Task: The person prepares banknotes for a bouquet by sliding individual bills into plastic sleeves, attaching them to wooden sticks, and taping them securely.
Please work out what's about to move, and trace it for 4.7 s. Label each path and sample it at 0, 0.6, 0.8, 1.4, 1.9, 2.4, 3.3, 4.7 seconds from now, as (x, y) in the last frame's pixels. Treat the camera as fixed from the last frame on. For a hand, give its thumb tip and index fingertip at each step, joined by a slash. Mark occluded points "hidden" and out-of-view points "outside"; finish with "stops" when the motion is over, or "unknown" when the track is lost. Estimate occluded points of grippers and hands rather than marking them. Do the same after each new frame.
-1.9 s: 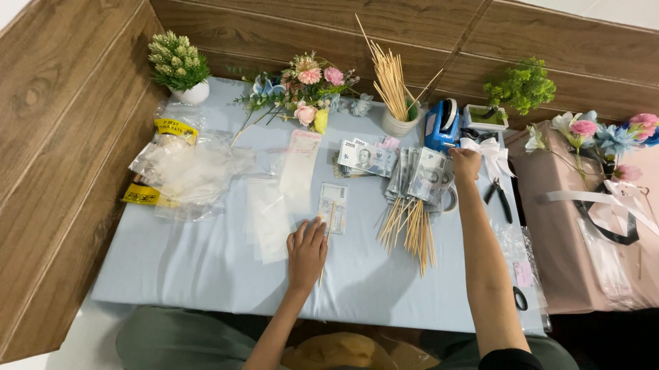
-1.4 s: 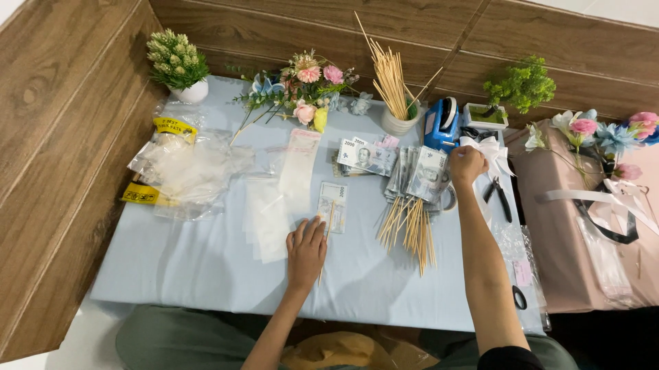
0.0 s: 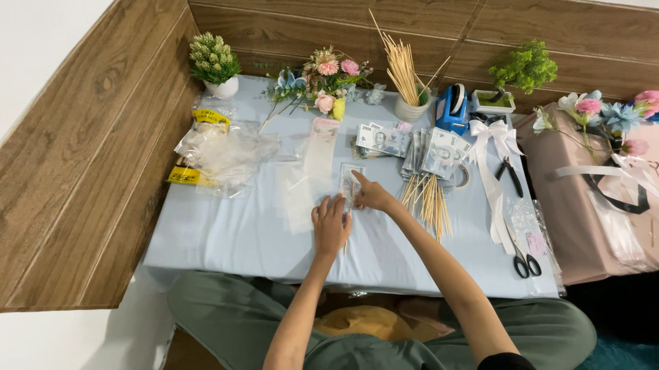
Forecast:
banknote in clear sleeve: (350, 185) (351, 184) (351, 184) (354, 187) (361, 196) (354, 199) (449, 157) (439, 170)
wooden skewer: (347, 214) (349, 213) (349, 214) (351, 215) (352, 221) (353, 220) (440, 189) hidden
left hand: (347, 214)/(345, 200) (347, 213)/(350, 203) (347, 213)/(350, 203) (347, 216)/(351, 203) (338, 220)/(349, 199) (330, 213)/(335, 192) (334, 210)/(338, 191) (298, 227)/(296, 209)
right hand: (355, 205)/(349, 174) (350, 208)/(348, 178) (343, 207)/(348, 173) (351, 206)/(361, 175) (349, 237)/(363, 239) (359, 245)/(361, 244) (442, 197)/(444, 200) (367, 229)/(367, 228)

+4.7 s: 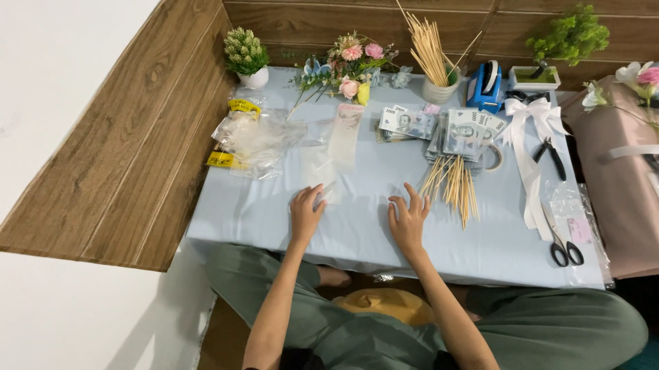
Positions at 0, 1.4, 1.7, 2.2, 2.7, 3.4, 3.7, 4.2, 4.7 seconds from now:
clear plastic sleeve: hidden (312, 168) (315, 166) (318, 164) (320, 170) (360, 213) (378, 210) (379, 202) (373, 190)
left hand: (325, 202)/(323, 184) (321, 191)/(316, 175) (319, 178)/(320, 172) (330, 174)/(322, 157) (327, 178)/(320, 162) (368, 206)/(370, 200) (369, 206)/(381, 193) (361, 192)/(373, 193) (374, 186)/(373, 176)
right hand: (391, 203)/(392, 202) (331, 183)/(335, 182) (337, 174)/(337, 175) (339, 174)/(338, 173) (372, 185)/(370, 181) (381, 239)/(380, 233) (402, 219)/(409, 198) (391, 190)/(390, 191) (386, 184)/(385, 178)

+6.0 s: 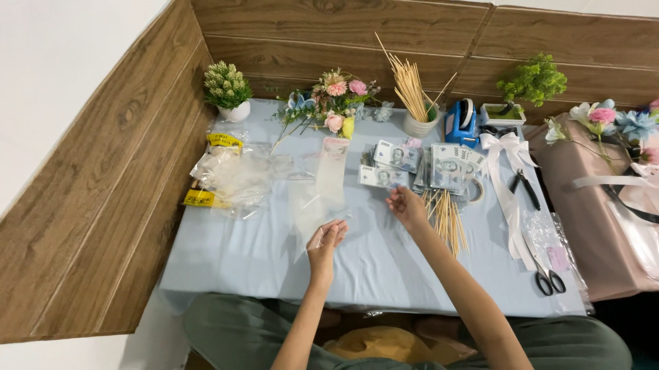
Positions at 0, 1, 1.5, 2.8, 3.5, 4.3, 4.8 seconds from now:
clear plastic sleeve: (329, 226) (344, 239) (345, 238) (352, 237) stops
2000 rupiah banknote: (383, 178) (397, 236) (392, 245) (378, 244) (373, 242) (371, 243) (365, 240)
left hand: (335, 226)/(339, 220) (350, 234)/(354, 231) (355, 233)/(357, 229) (366, 238)/(359, 235) (364, 237)/(359, 234) stops
right hand: (399, 186)/(393, 191) (412, 243)/(416, 237) (406, 250)/(415, 246) (387, 248)/(389, 237) (387, 243)/(389, 231) (382, 237)/(379, 241) (371, 251)/(371, 247)

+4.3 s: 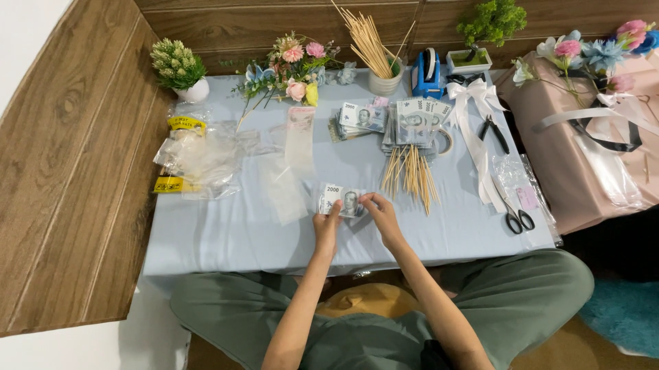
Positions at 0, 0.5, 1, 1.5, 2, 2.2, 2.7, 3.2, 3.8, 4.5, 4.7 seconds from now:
2000 rupiah banknote: (344, 201) (338, 199) (338, 197) (330, 189) (338, 195) stops
left hand: (342, 197)/(339, 195) (339, 196)/(339, 199) (334, 194)/(333, 194) (325, 188)/(320, 185) (334, 194)/(332, 193) (340, 192)/(339, 190) (339, 195)/(336, 198) (344, 194)/(337, 192) (343, 192)/(338, 192) (342, 193)/(339, 196) (339, 192)/(335, 192)
right hand: (359, 197)/(357, 201) (350, 212)/(349, 208) (348, 212)/(350, 211) (367, 200)/(367, 194) (359, 201)/(363, 202) stops

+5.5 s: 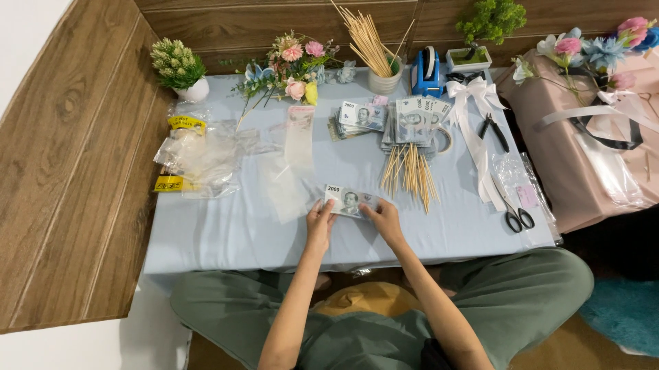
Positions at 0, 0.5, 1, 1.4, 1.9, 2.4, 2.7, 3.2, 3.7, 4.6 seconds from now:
clear plastic sleeve: (344, 200) (342, 199) (341, 198) (341, 197) (340, 197) (340, 199) (340, 198) (334, 191) (349, 174) (349, 200)
2000 rupiah banknote: (350, 201) (348, 200) (345, 198) (344, 197) (343, 197) (340, 199) (340, 198) (330, 191) (347, 175) (349, 199)
left hand: (334, 197)/(329, 195) (329, 197)/(326, 192) (331, 194)/(324, 190) (332, 193)/(325, 189) (330, 193)/(323, 188) (334, 194)/(327, 189) (335, 194)/(328, 189) (323, 190)/(318, 189) (328, 193)/(307, 176) (338, 220)/(338, 220)
right hand: (359, 206)/(365, 209) (360, 204)/(372, 214) (363, 201)/(368, 208) (361, 201)/(368, 208) (361, 204)/(369, 210) (359, 205)/(368, 210) (359, 203)/(366, 210) (389, 188)/(368, 186) (369, 178)/(370, 178) (355, 220)/(360, 219)

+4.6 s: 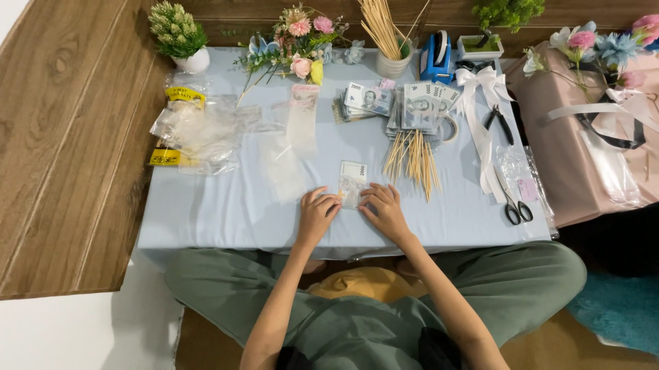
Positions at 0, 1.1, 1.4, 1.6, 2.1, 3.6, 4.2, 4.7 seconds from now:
clear plastic sleeve: (352, 186) (353, 187) (352, 187) (353, 187) (352, 187) (340, 171) stops
2000 rupiah banknote: (352, 185) (353, 185) (353, 185) (353, 185) (352, 185) (340, 169) stops
wooden skewer: hidden hidden hidden hidden hidden hidden (410, 31) (389, 164)
left hand: (340, 206)/(339, 206) (336, 206)/(346, 208) (335, 205)/(344, 199) (335, 206)/(340, 193) (336, 206)/(347, 193) (347, 192)/(341, 177) stops
right hand: (357, 207)/(363, 206) (360, 208)/(362, 211) (361, 208)/(360, 195) (361, 207)/(359, 194) (361, 208)/(353, 191) (388, 52)/(389, 44) (419, 21)/(414, 20) (430, 150)/(421, 150)

